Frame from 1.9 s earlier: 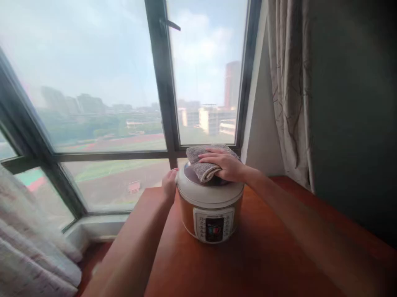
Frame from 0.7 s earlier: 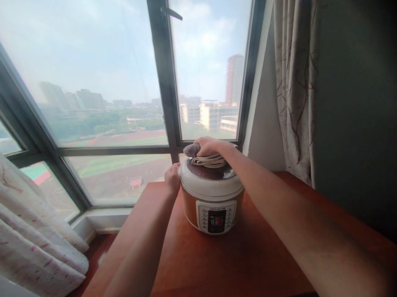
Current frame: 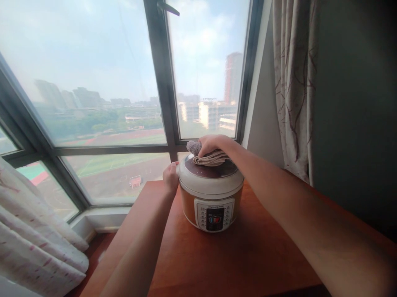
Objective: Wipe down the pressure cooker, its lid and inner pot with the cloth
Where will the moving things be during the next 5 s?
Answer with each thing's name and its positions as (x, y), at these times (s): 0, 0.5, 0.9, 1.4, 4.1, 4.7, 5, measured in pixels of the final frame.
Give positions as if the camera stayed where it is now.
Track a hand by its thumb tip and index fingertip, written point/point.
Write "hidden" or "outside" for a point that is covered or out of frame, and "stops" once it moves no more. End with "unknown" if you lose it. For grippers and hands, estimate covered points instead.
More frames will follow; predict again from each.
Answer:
folded gray-brown cloth: (206, 155) (203, 155) (200, 156) (213, 158) (213, 175) (236, 170) (239, 163)
right hand: (199, 159)/(198, 149) (194, 159)/(197, 151) (197, 157)/(191, 152) (203, 157)/(212, 145) (199, 189)/(195, 170) (236, 168)/(228, 161) (233, 155)/(229, 151)

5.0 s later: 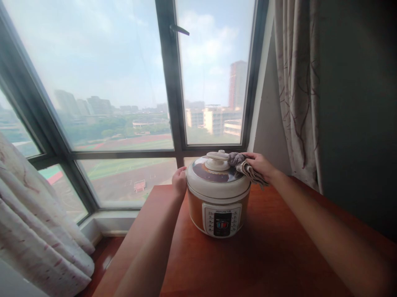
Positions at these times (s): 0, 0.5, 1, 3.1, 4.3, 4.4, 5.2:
folded gray-brown cloth: (246, 168) (237, 161) (238, 162) (237, 162) (204, 168) (200, 167) (201, 169)
left hand: (184, 173)/(188, 168) (184, 173)/(187, 168) (186, 172)/(188, 168) (186, 174)/(188, 168) (171, 165)/(174, 165) (170, 163)/(171, 159) (208, 180)/(204, 164)
right hand: (240, 160)/(236, 157) (222, 153)/(219, 149) (221, 152)/(223, 152) (237, 162)/(232, 157) (178, 181)/(183, 167) (176, 175)/(180, 170) (222, 155)/(217, 151)

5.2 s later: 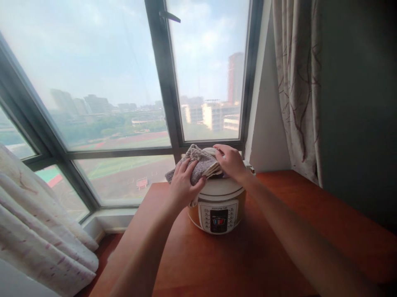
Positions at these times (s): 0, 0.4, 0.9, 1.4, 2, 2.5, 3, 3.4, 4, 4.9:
folded gray-brown cloth: (195, 167) (193, 158) (200, 152) (199, 152) (202, 153) (188, 162) (190, 174) (185, 166) (184, 171) (213, 187)
left hand: (203, 177)/(199, 161) (199, 158)/(200, 156) (210, 151)/(210, 152) (208, 153)/(207, 154) (210, 152)/(209, 154) (197, 159)/(198, 155) (194, 186)/(190, 166) (194, 162)/(197, 153) (184, 177)/(185, 163) (210, 194)/(219, 179)
right hand: (218, 151)/(212, 148) (211, 151)/(207, 148) (210, 151)/(206, 148) (210, 153)/(205, 151) (212, 155)/(207, 148) (211, 155)/(207, 150) (211, 156)/(208, 147) (211, 155)/(209, 147) (212, 153)/(208, 148) (213, 187)/(206, 170)

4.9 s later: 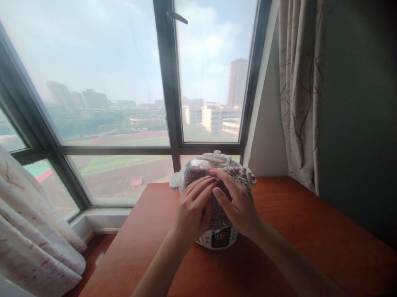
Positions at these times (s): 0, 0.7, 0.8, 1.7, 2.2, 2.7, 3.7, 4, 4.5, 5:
folded gray-brown cloth: (214, 191) (217, 197) (224, 195) (214, 195) (238, 189) (236, 162) (239, 172) (239, 162) (212, 152) (218, 153)
left hand: (210, 198)/(221, 184) (182, 187)/(185, 173) stops
right hand: (215, 191)/(208, 173) (197, 211)/(199, 184) (206, 207)/(212, 180) (187, 209)/(185, 182) (240, 199)/(239, 183) (225, 149)/(227, 144) (234, 167)/(234, 159) (227, 154)/(225, 155) (207, 155)/(203, 151) (211, 150)/(213, 152)

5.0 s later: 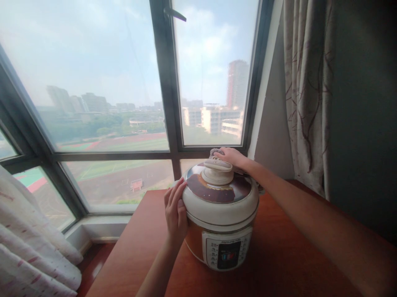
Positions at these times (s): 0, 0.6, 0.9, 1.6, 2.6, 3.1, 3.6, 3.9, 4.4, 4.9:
folded gray-brown cloth: (221, 158) (231, 162) (217, 158) (255, 177) (210, 191) (227, 205) (245, 209) (228, 204) (262, 191) (259, 183)
left hand: (181, 201)/(187, 184) (181, 201)/(187, 184) (181, 201)/(187, 184) (182, 202)/(187, 184) (177, 199)/(177, 184) (179, 198)/(182, 184) stops
right hand: (213, 155)/(215, 157) (222, 155)/(221, 152) (213, 157)/(207, 155) (251, 169)/(246, 167) (173, 210)/(170, 194) (219, 224)/(216, 201) (229, 231)/(232, 203) (206, 221)/(200, 204) (265, 194)/(266, 183) (251, 166)/(249, 167)

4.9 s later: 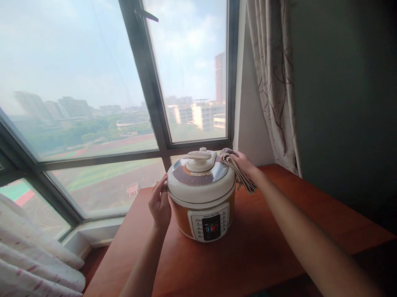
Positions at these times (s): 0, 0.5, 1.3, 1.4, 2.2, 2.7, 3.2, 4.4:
folded gray-brown cloth: (238, 169) (242, 178) (238, 183) (233, 194) (181, 185) (169, 175) (171, 169) (190, 153)
left hand: (165, 189)/(167, 178) (165, 189)/(167, 177) (166, 191)/(167, 178) (167, 191)/(167, 178) (180, 200)/(170, 179) (177, 182)/(169, 168) (177, 164)/(179, 158) (201, 151)/(199, 152)
right hand: (229, 155)/(229, 156) (243, 181)/(243, 176) (239, 191)/(242, 178) (225, 211)/(234, 191) (179, 182)/(164, 169) (195, 154)/(193, 149) (195, 157)/(195, 150) (196, 158)/(189, 145)

